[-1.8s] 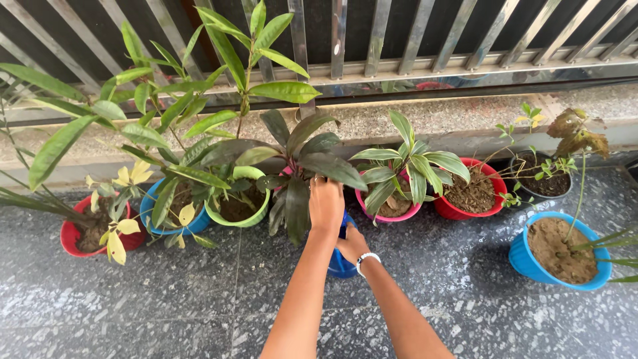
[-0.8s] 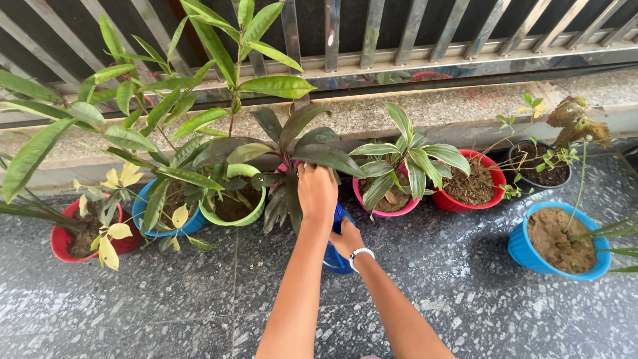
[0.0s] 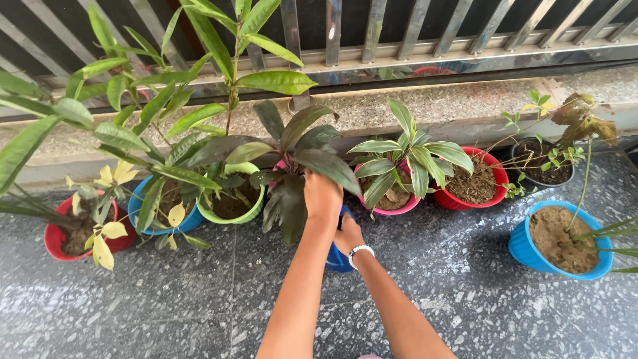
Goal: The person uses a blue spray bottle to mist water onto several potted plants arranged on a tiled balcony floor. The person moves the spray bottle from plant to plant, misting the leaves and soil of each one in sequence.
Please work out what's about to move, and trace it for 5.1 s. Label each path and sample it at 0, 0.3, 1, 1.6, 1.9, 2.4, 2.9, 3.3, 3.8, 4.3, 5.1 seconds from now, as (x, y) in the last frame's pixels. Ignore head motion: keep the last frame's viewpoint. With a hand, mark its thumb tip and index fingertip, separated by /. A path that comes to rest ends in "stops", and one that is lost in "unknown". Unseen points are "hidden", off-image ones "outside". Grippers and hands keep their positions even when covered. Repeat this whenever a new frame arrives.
blue pump spray bottle: (337, 243) (340, 244) (337, 242) (340, 244) (336, 239) (341, 247) (330, 252) (257, 283) (263, 277) stops
left hand: (334, 172)/(329, 164) (333, 179)/(331, 174) (332, 168)/(331, 158) (335, 192)/(336, 188) (331, 167)/(328, 162) (335, 193)/(337, 192) (316, 173)/(315, 166) (222, 195)/(211, 198) (229, 200)/(223, 197) (230, 223)/(225, 216) (239, 217)/(233, 216)
right hand: (324, 228)/(340, 216) (324, 226)/(339, 219) (325, 227)/(340, 221) (324, 225)/(338, 218) (327, 228)/(340, 218) (325, 226)/(339, 217) (313, 242)/(328, 232) (253, 279)/(260, 269) (241, 258)/(257, 248) (239, 260)/(248, 244) (242, 257)/(252, 242)

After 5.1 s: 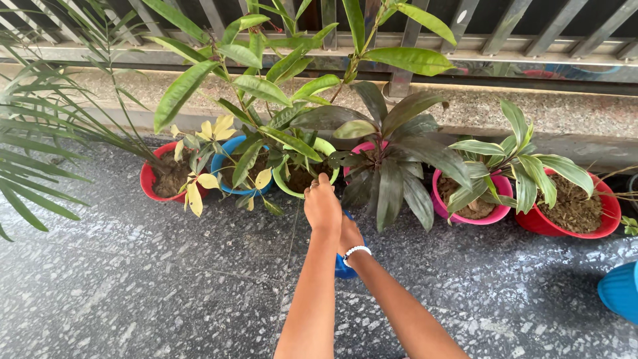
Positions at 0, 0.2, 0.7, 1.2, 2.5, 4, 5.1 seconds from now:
left hand: (331, 188)/(325, 185) (329, 177)/(324, 170) (327, 169)/(321, 157) (330, 188)/(326, 173) (339, 191)/(330, 180) (338, 186)/(328, 174) (335, 154)/(326, 145)

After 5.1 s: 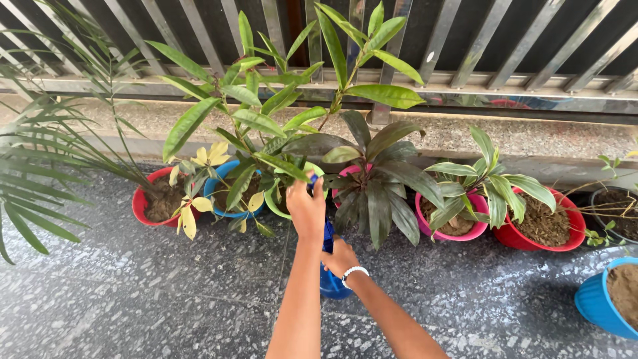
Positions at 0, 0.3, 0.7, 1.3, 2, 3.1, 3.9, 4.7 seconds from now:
left hand: (321, 180)/(312, 172) (328, 203)/(318, 197) (326, 196)/(316, 190) (324, 186)/(313, 181) (326, 179)/(314, 175) (329, 198)/(321, 197) (329, 190)/(326, 190) (328, 191)/(326, 187)
right hand: (318, 253)/(326, 245) (316, 253)/(329, 239) (317, 254)/(329, 245) (317, 252)/(326, 243) (320, 251)/(327, 247) (320, 248)/(333, 235) stops

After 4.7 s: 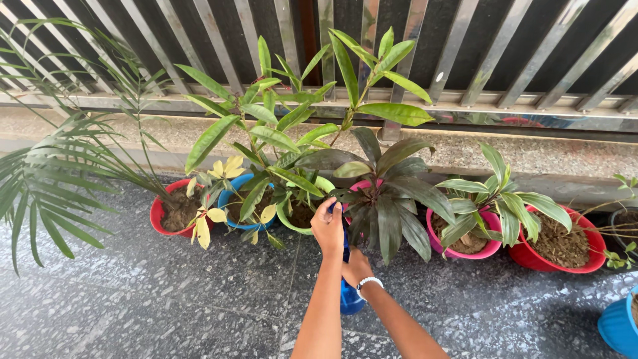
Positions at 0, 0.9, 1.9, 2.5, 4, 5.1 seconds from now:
blue pump spray bottle: (348, 278) (345, 275) (344, 279) (344, 278) (484, 287) (487, 283)
left hand: (338, 205)/(336, 200) (328, 201)/(337, 207) (330, 220)/(326, 215) (335, 198)/(325, 191) (522, 228)/(517, 210) (523, 209)/(517, 194)
right hand: (331, 258)/(342, 252) (334, 263)/(339, 261) (334, 264)/(338, 260) (331, 264)/(336, 259) (478, 284)/(490, 276) (478, 281)/(489, 274)

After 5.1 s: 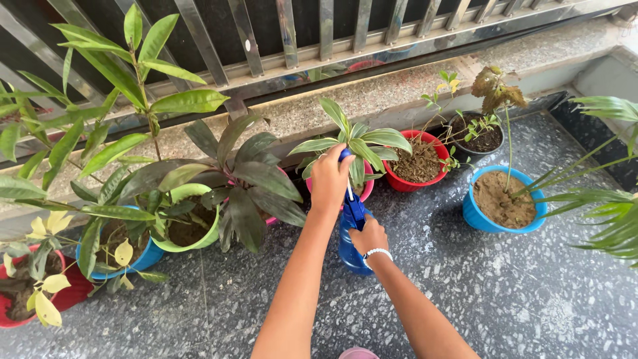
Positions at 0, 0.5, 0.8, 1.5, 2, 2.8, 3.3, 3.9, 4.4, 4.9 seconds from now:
left hand: (352, 156)/(345, 144) (363, 193)/(353, 183) (363, 176)/(358, 164) (364, 185)/(357, 179) (358, 166)/(353, 156) (351, 175)/(341, 170) (356, 186)/(347, 180) (346, 164)/(336, 157) (357, 185)/(348, 178) (352, 160)/(342, 151)
right hand: (353, 231)/(362, 219) (353, 230)/(365, 216) (354, 227)/(362, 221) (352, 222)/(365, 216) (352, 224)/(363, 216) (347, 226)/(359, 214) (342, 221)/(358, 216) (347, 227)/(356, 216) (342, 220)/(356, 219) (350, 226)/(362, 212)

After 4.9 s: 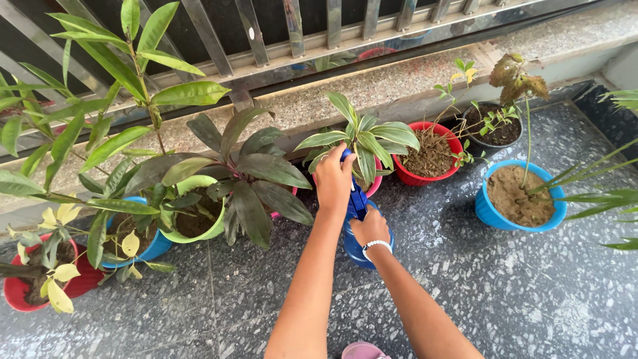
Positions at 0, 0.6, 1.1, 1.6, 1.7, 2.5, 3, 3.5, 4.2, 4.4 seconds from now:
blue pump spray bottle: (360, 224) (361, 229) (360, 225) (362, 228) (363, 228) (425, 220) (434, 221) stops
left hand: (354, 155)/(345, 145) (361, 185)/(352, 177) (353, 148)/(343, 138) (364, 185)/(355, 177) (364, 185)/(357, 176) (458, 162)/(452, 152) (474, 138)/(468, 126) (451, 180)/(447, 174) (465, 147)/(460, 140) (462, 154)/(458, 149)
right hand: (353, 221)/(366, 207) (350, 221)/(362, 213) (354, 221)/(364, 209) (350, 218)/(362, 214) (349, 217)/(363, 213) (418, 206)/(424, 208) (421, 209)/(425, 210) (426, 208)/(437, 197) (417, 214)/(421, 219) (419, 213)/(422, 216)

